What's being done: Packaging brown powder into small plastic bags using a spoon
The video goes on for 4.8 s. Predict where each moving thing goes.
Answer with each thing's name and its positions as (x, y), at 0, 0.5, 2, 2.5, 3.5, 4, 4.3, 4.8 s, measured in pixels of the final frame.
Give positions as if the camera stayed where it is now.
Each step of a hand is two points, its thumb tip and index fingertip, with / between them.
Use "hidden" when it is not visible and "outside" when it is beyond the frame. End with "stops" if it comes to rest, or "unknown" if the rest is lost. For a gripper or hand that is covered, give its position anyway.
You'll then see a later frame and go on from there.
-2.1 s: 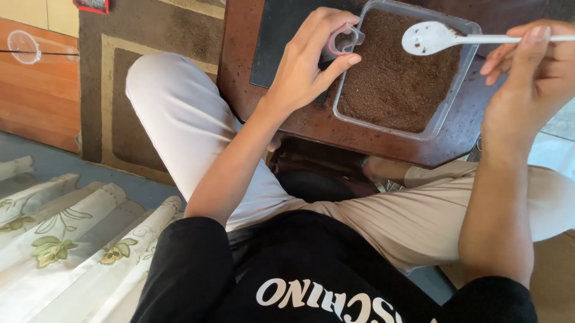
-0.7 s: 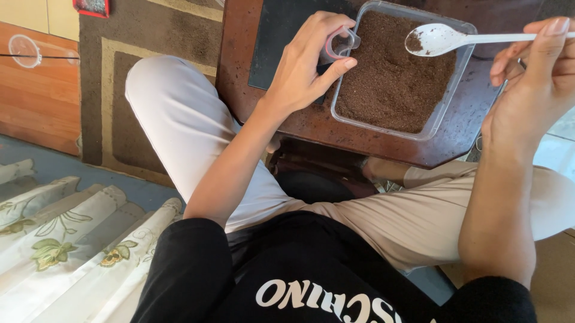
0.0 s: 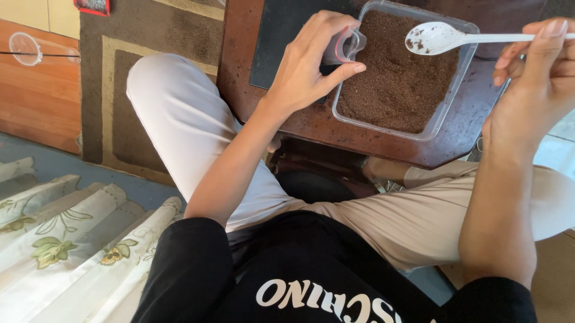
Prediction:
white plastic spoon: (472, 39) (441, 52) (475, 41) (476, 40) (420, 59) (451, 41) (449, 46) (457, 44)
small clear zip bag with red seal: (344, 47) (347, 50) (333, 44) (334, 46) (340, 51) (331, 38) (325, 31) (324, 30)
left hand: (364, 66)/(356, 28) (368, 71)/(360, 33) (359, 65)/(338, 31) (360, 67)/(341, 31) (366, 72)/(347, 33) (358, 55)/(338, 25) (342, 40)/(334, 18) (343, 41)/(335, 13)
right hand: (562, 25)/(528, 34) (512, 54)/(494, 58) (566, 19)/(530, 34) (568, 22)/(532, 34) (485, 72)/(469, 66) (511, 54)/(500, 55) (516, 28)/(492, 41) (538, 21)/(513, 35)

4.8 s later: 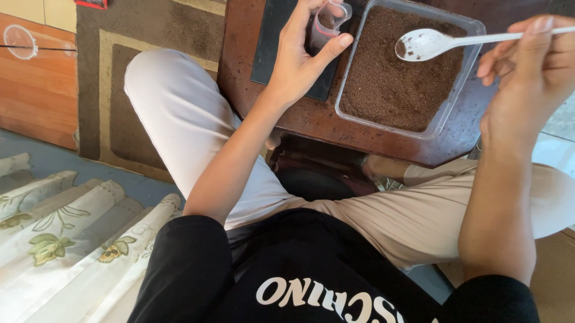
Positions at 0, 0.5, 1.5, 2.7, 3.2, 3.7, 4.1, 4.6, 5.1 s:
white plastic spoon: (462, 41) (486, 35) (382, 77) (464, 39) (470, 39) (476, 39) (412, 70) (466, 31) (456, 40)
small clear zip bag with red seal: (327, 25) (326, 26) (347, 47) (328, 33) (326, 34) (335, 39) (345, 48) (304, 30) (295, 28)
left hand: (347, 36)/(339, 7) (346, 35)/(340, 5) (371, 69)/(363, 22) (349, 47)/(347, 3) (347, 49)/(346, 4) (364, 62)/(353, 11) (371, 72)/(363, 23) (289, 6)/(315, 11) outside
right hand: (544, 18)/(518, 33) outside/(546, 28) (408, 99)/(399, 105) (542, 22)/(515, 35) (554, 28)/(520, 37) (564, 29)/(531, 41) (467, 91)/(439, 99) (539, 39)/(511, 44) (530, 25)/(504, 37)

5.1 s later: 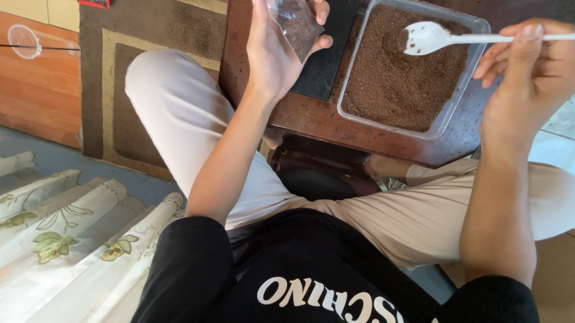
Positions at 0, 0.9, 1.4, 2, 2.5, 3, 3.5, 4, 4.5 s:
white plastic spoon: (461, 39) (485, 32) (458, 44) (454, 47) (449, 52) (473, 45) (481, 43) (449, 57) (455, 45)
small clear zip bag with red seal: (297, 27) (311, 20) (346, 38) (346, 40) (334, 33) (331, 31) (334, 33) (349, 47) (347, 42)
left hand: outside (323, 18)/outside (370, 55)/(362, 17) (367, 56)/(362, 19) (355, 44)/(349, 5) (353, 42)/(345, 2) (355, 44)/(351, 11) (373, 65)/(366, 25) (368, 58)/(365, 22)
right hand: (538, 24)/(510, 35) outside/(540, 29) (539, 45)/(512, 55) (524, 66)/(495, 66) (513, 29)/(490, 44) (568, 20)/(531, 36) (574, 22)/(539, 35) (530, 63)/(506, 64) (538, 43)/(513, 54)

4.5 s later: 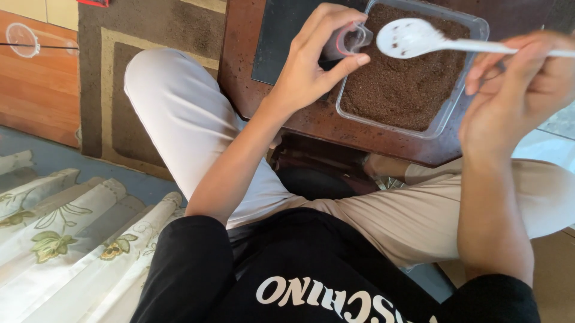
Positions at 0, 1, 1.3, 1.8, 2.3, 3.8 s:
white plastic spoon: (454, 44) (473, 39) (477, 37) (478, 33) (460, 37) (448, 43)
small clear zip bag with red seal: (346, 41) (328, 27) (330, 27) (333, 31) (349, 47) (318, 33)
left hand: (366, 57)/(364, 21) (338, 37)/(345, 4) (340, 38)/(346, 5) (346, 42)/(350, 9) (371, 69)/(366, 27) (334, 48)/(332, 8)
right hand: (536, 42)/(512, 53) (566, 16)/(530, 32) (571, 17)/(536, 30) (570, 17)/(537, 26) (550, 30)/(523, 42) unknown

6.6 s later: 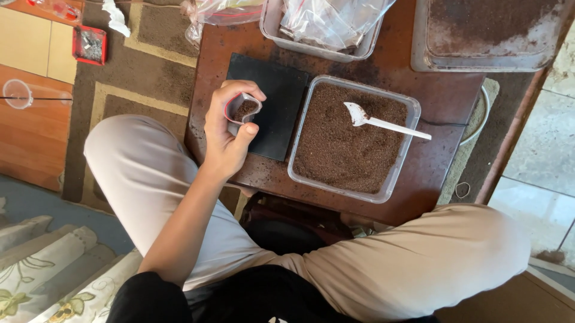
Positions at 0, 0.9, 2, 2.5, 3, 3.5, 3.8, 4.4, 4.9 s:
white plastic spoon: (378, 123) (378, 123) (378, 123) (378, 123) (377, 128) (403, 120) (392, 120) (411, 115) (416, 116)
small clear zip bag with red seal: (243, 111) (247, 111) (276, 111) (281, 99) (282, 101) (274, 101) (276, 102) (279, 100) (299, 109)
left hand: (252, 126)/(253, 92) (256, 127)/(259, 92) (290, 123)/(295, 96) (296, 110)/(299, 82) (296, 114)/(297, 86) (289, 112)/(291, 84) (291, 113)/(290, 85) (302, 115)/(286, 75) (321, 132)/(309, 93)
right hand: (568, 231)/(574, 225) (508, 180)/(509, 177) outside (524, 85)/(481, 113) (388, 134)/(382, 119) (430, 122)/(428, 120) (418, 120)/(418, 120) (452, 103)/(446, 110) (467, 114)/(463, 121)

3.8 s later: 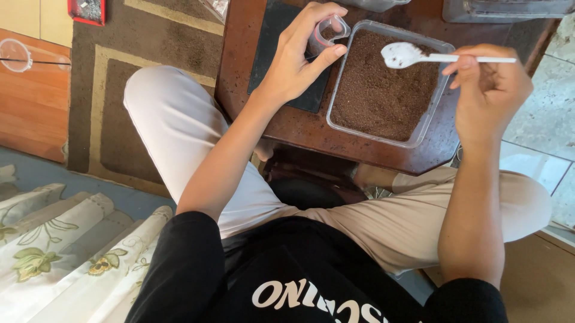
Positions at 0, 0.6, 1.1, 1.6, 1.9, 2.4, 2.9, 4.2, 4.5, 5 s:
white plastic spoon: (435, 57) (450, 54) (460, 52) (406, 76) (445, 53) (420, 61) (447, 52) (403, 80) (440, 65) (445, 67)
small clear zip bag with red seal: (328, 34) (329, 35) (346, 46) (349, 49) (341, 38) (336, 35) (338, 38) (350, 53) stops
left hand: (343, 46)/(344, 16) (349, 52)/(340, 5) (366, 70)/(359, 26) (375, 72)/(366, 29) (359, 50)/(358, 21) (351, 48)/(353, 21) (358, 51)/(356, 19) (373, 79)/(369, 36) (369, 72)/(366, 36) (365, 70)/(366, 40)
right hand: (465, 52)/(461, 55) (496, 36)/(487, 46) (517, 41)/(507, 53) (450, 85)/(435, 91) (491, 51)/(482, 52) (456, 47)/(448, 53) (494, 39)/(482, 49) (437, 91)/(429, 89) (483, 79)/(477, 74) (472, 61)/(467, 63)

